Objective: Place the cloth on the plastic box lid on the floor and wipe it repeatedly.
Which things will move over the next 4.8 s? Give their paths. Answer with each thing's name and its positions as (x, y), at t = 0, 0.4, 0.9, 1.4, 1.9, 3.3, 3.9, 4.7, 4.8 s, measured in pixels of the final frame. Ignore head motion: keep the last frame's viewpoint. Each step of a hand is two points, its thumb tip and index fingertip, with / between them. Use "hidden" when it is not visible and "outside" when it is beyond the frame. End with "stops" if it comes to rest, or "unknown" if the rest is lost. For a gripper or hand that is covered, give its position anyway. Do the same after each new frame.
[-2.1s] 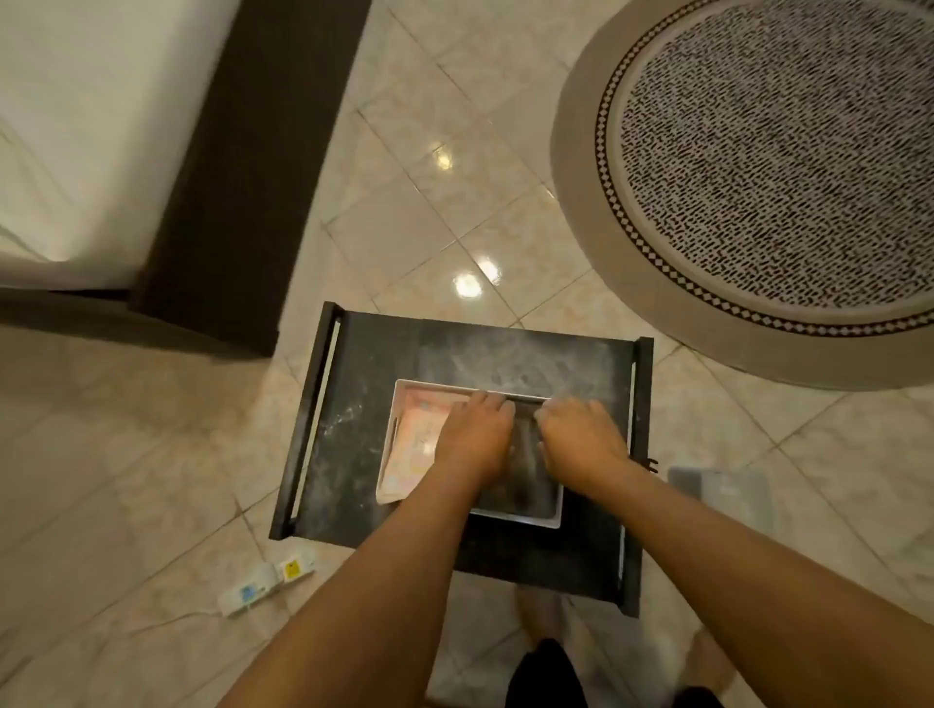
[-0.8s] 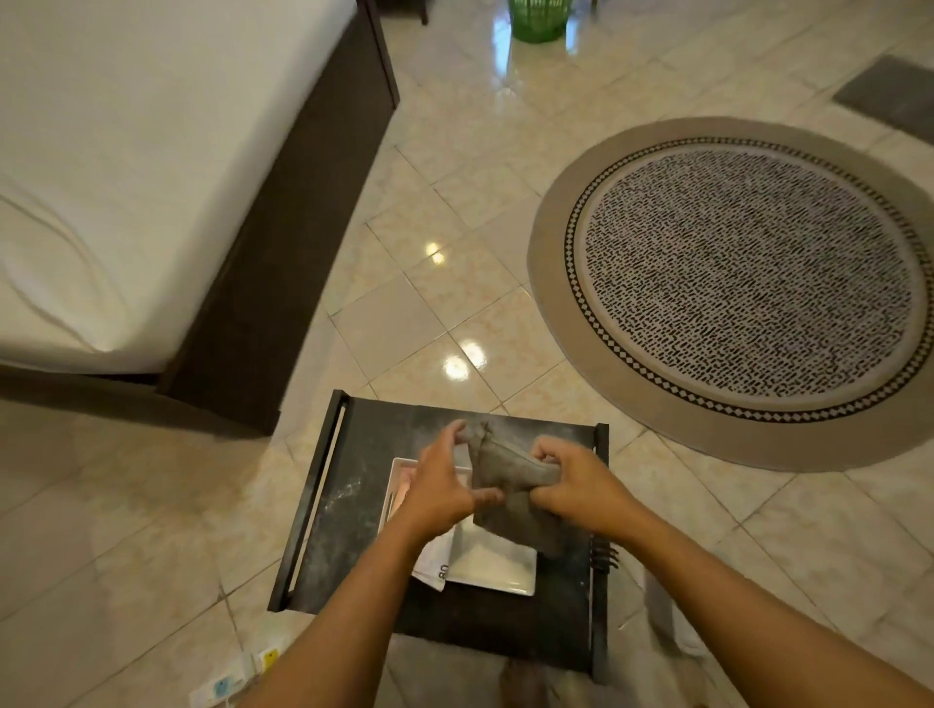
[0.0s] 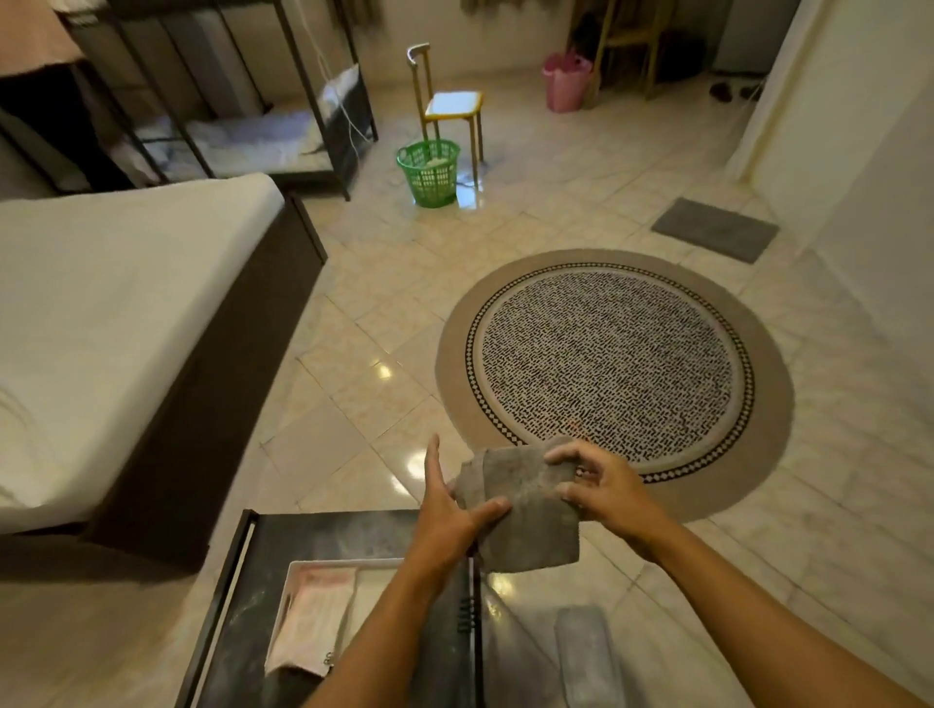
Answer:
folded grey cloth: (522, 507) (612, 556) (598, 635) (590, 656) (587, 658) (597, 705) (587, 667) (575, 666) (576, 664)
lidded plastic box: (587, 657) (587, 657) (587, 657) (587, 657) (587, 657) (587, 657) (590, 686) (583, 678) (583, 678)
left hand: (515, 503)/(451, 436) (593, 567)/(576, 502) (583, 659)/(564, 594) (577, 676)/(565, 621) (576, 675)/(560, 620) outside/(583, 666) (610, 675)/(603, 632) (603, 675)/(593, 631) (602, 671)/(594, 629)
right hand: (555, 493)/(542, 463) (653, 574)/(621, 505) (631, 655)/(605, 592) (619, 672)/(598, 622) (611, 672)/(593, 623) (623, 692)/(625, 647) (611, 658)/(606, 623) (609, 664)/(598, 619) (609, 663)/(598, 619)

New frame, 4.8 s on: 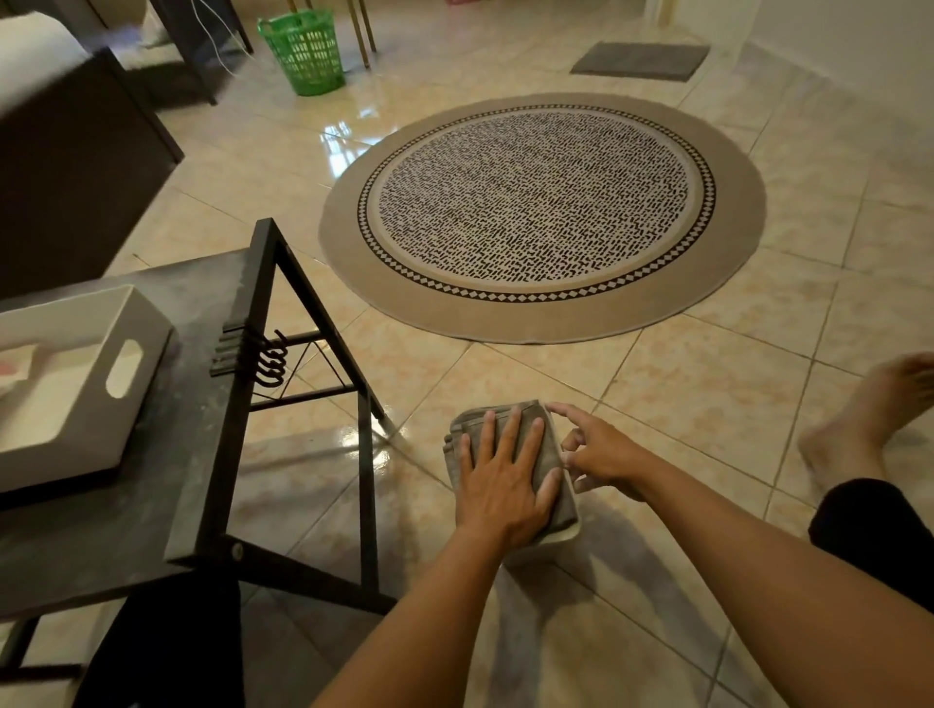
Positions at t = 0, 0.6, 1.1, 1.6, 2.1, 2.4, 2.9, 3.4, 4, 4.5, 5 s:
folded grey cloth: (511, 470) (511, 474) (513, 472) (502, 464) (502, 474) (499, 463) (505, 485) (505, 488) (489, 481) (498, 476) (486, 463)
lidded plastic box: (533, 505) (528, 510) (527, 513) (527, 509) (526, 508) (524, 506) (517, 500) (516, 498) (519, 503) (513, 516) (515, 507)
left hand: (555, 468)/(535, 413) (557, 472)/(542, 419) (548, 466)/(534, 412) (530, 454)/(516, 406) (529, 465)/(515, 414) (525, 452)/(512, 404) (543, 478)/(530, 425) (541, 476)/(528, 425) (514, 467)/(501, 415) (535, 471)/(526, 419) (512, 452)/(501, 404)
right hand: (566, 460)/(542, 403) (567, 463)/(543, 403) (566, 470)/(544, 405) (562, 468)/(543, 409) (559, 466)/(539, 408) (557, 464)/(539, 407) (558, 467)/(534, 411) (559, 467)/(535, 411) (548, 471)/(534, 411) stops

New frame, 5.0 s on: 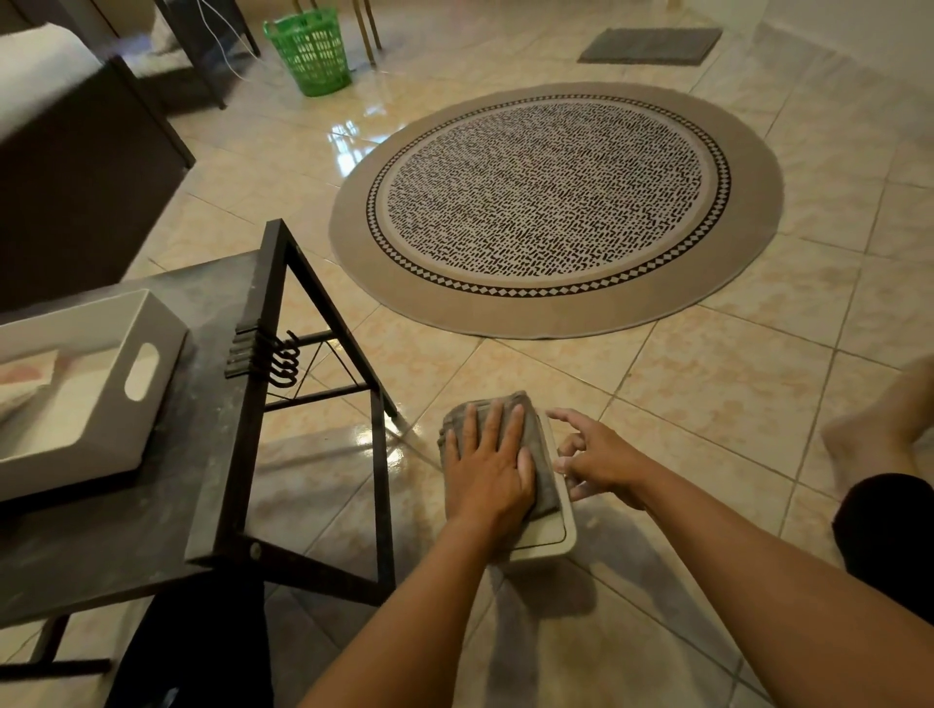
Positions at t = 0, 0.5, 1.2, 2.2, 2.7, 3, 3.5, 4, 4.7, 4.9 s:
folded grey cloth: (499, 460) (492, 487) (504, 518) (517, 492) (490, 500) (502, 472) (491, 474) (494, 491) stops
lidded plastic box: (530, 504) (528, 502) (526, 495) (524, 492) (520, 491) (524, 503) (519, 499) (520, 494) (526, 469) (529, 467)
left hand: (525, 449)/(513, 400) (516, 478)/(498, 427) (557, 520)/(536, 457) (564, 487)/(534, 430) (530, 500)/(517, 445) (536, 461)/(528, 412) (514, 462)/(498, 415) (521, 484)/(503, 434) (537, 504)/(535, 457) (528, 500)/(527, 455)
right hand: (561, 465)/(544, 410) (562, 467)/(545, 411) (564, 473)/(546, 411) (572, 475)/(545, 410) (559, 476)/(542, 411) (563, 476)/(540, 410) (558, 474)/(540, 410) (554, 476)/(543, 409) (568, 408)/(557, 391) (576, 408)/(565, 406)

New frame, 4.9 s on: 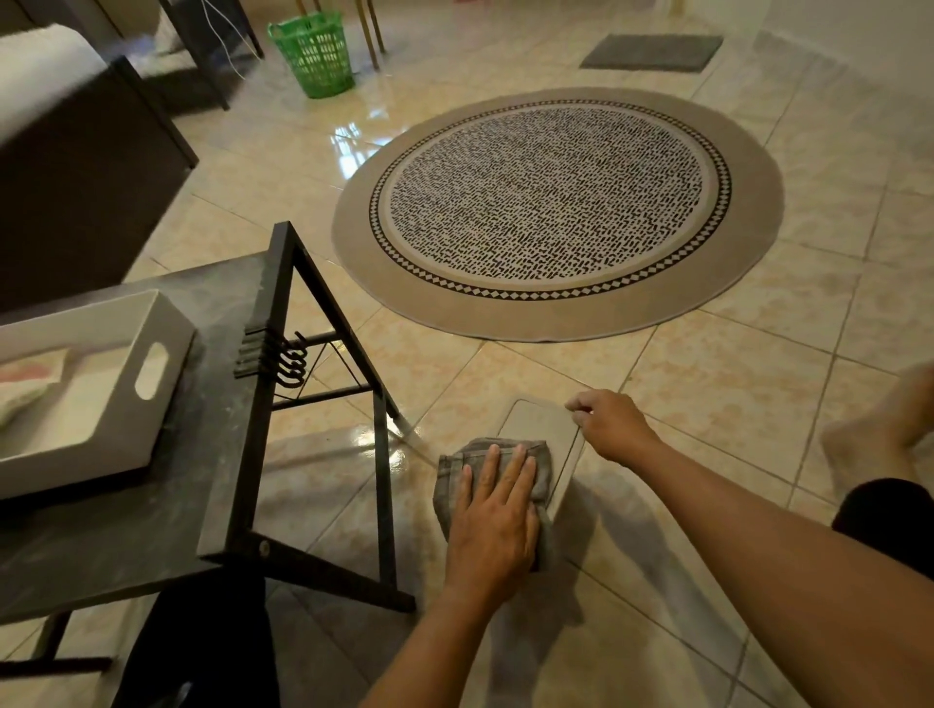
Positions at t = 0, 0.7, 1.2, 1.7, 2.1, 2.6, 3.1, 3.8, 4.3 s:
folded grey cloth: (493, 498) (480, 482) (504, 486) (508, 491) (513, 490) (514, 483) (490, 479) (499, 483) (472, 481)
lidded plastic box: (531, 469) (530, 477) (525, 484) (513, 490) (505, 497) (500, 491) (502, 485) (496, 490) (503, 483)
left hand: (531, 502)/(529, 457) (524, 481)/(528, 437) (552, 480)/(539, 426) (554, 487)/(538, 433) (558, 482)/(544, 429) (556, 467)/(539, 418) (523, 458)/(506, 413) (537, 465)/(523, 416) (507, 458)/(488, 410)
right hand: (578, 410)/(566, 408) (575, 451)/(555, 403) (586, 480)/(562, 423) (579, 481)/(554, 425) (580, 480)/(553, 427) (574, 477)/(548, 425) (567, 477)/(547, 426) stops

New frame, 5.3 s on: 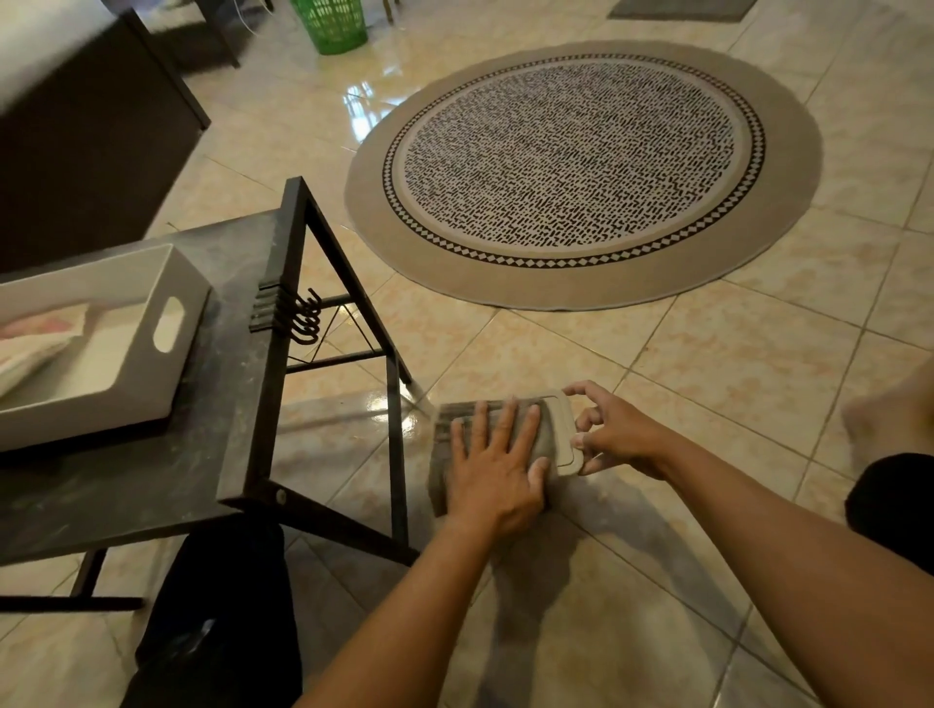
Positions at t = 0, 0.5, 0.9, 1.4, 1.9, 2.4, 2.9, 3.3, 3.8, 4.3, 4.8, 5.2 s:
folded grey cloth: (490, 457) (523, 449) (515, 448) (490, 449) (520, 453) (514, 444) (510, 452) (506, 448) (508, 447) (511, 442) (518, 436) (519, 433)
lidded plastic box: (517, 451) (506, 455) (505, 456) (512, 449) (504, 453) (501, 448) (515, 437) (517, 434) (519, 449) (535, 468) (539, 465) (541, 460)
left hand: (545, 456)/(531, 400) (575, 448)/(575, 399) (560, 436)/(559, 389) (527, 432)/(513, 385) (563, 439)/(553, 390) (551, 428)/(540, 382) (550, 450)/(544, 401) (549, 446)/(550, 398) (550, 434)/(545, 387) (548, 423)/(531, 377) (554, 421)/(541, 372) (553, 417)/(543, 370)
right hand: (578, 443)/(560, 394) (587, 457)/(554, 400) (585, 454)/(555, 399) (579, 454)/(558, 397) (584, 452)/(557, 399) (577, 453)/(556, 397) (580, 459)/(578, 399) (582, 394)/(564, 393) (570, 433)/(553, 422) (575, 452)/(555, 371) (578, 440)/(551, 375) (580, 439)/(549, 374)

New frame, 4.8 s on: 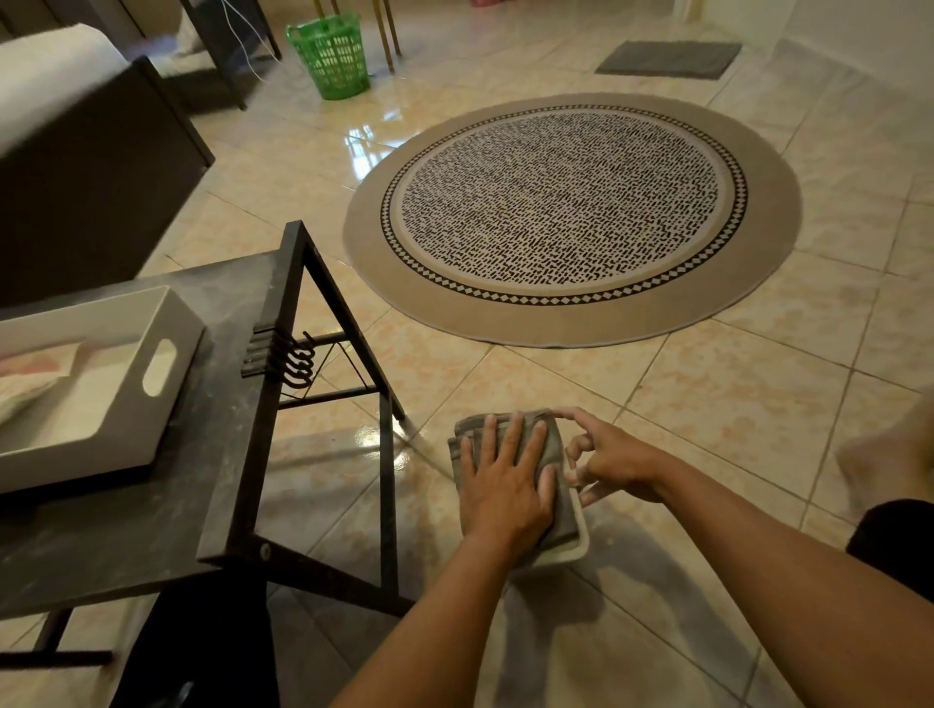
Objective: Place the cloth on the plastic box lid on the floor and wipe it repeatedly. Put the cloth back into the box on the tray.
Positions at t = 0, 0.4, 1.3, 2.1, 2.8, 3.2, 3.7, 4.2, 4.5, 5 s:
folded grey cloth: (512, 479) (514, 476) (508, 494) (514, 492) (520, 468) (531, 493) (534, 488) (535, 468) (483, 401) outside
left hand: (550, 464)/(536, 413) (548, 459)/(537, 411) (545, 480)/(519, 431) (555, 480)/(534, 424) (562, 451)/(555, 404) (578, 478)/(548, 430) (522, 459)/(473, 454) (502, 439)/(500, 434) (450, 368)/(444, 358) outside
right hand: (574, 483)/(545, 416) (576, 482)/(543, 414) (573, 478)/(546, 411) (578, 481)/(550, 413) (587, 486)/(554, 411) (594, 485)/(555, 413) (591, 472)/(560, 414) (559, 443)/(564, 421) (506, 396)/(499, 359) (56, 303)/(54, 226)

